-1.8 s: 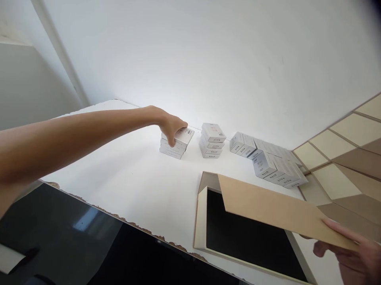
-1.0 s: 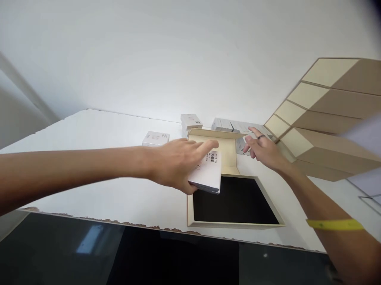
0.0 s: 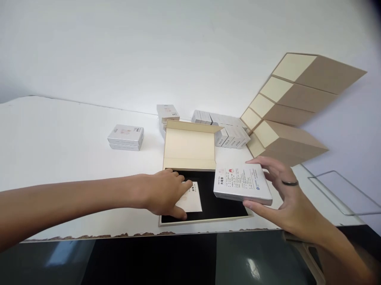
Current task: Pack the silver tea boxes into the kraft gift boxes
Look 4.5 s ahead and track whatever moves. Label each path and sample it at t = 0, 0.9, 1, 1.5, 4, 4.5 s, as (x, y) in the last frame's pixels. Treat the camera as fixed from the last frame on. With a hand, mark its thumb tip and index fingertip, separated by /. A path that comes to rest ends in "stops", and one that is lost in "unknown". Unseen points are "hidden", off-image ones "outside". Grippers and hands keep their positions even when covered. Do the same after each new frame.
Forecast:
kraft gift box: (205, 194) (205, 194) (195, 192) (198, 194) (200, 196) (200, 196)
silver tea box: (242, 183) (181, 193) (180, 192) (179, 201) (185, 208) (185, 208)
silver tea box: (125, 146) (125, 146) (125, 146) (125, 146) (132, 141) (214, 165)
left hand: (187, 216)/(188, 190) (161, 230)/(162, 172) (163, 229)/(165, 168) (167, 232)/(167, 173) (124, 150)/(126, 136) (205, 190)/(188, 162)
right hand: (247, 198)/(255, 159) (200, 208)/(201, 171) (197, 220)/(200, 173) (187, 229)/(189, 175) (256, 208)/(243, 198) (272, 218)/(257, 207)

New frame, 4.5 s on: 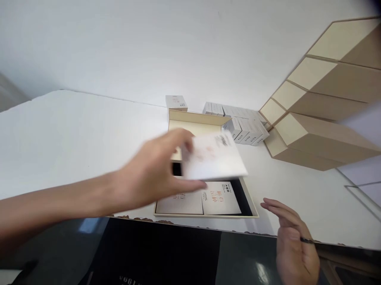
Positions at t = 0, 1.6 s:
silver tea box: (180, 202) (191, 213)
silver tea box: (213, 157) (219, 209)
left hand: (203, 183)/(187, 153) (170, 229)/(204, 201)
right hand: (285, 225)/(267, 210) (222, 232)/(210, 216)

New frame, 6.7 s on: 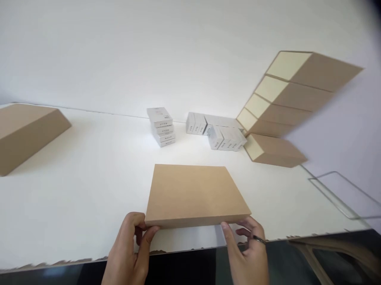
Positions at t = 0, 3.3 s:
kraft gift box: (196, 195) (182, 185)
silver tea box: (160, 116) (46, 203)
left hand: (153, 223)/(148, 223) (98, 230)/(108, 180)
right hand: (227, 220)/(238, 215) (207, 118)/(198, 130)

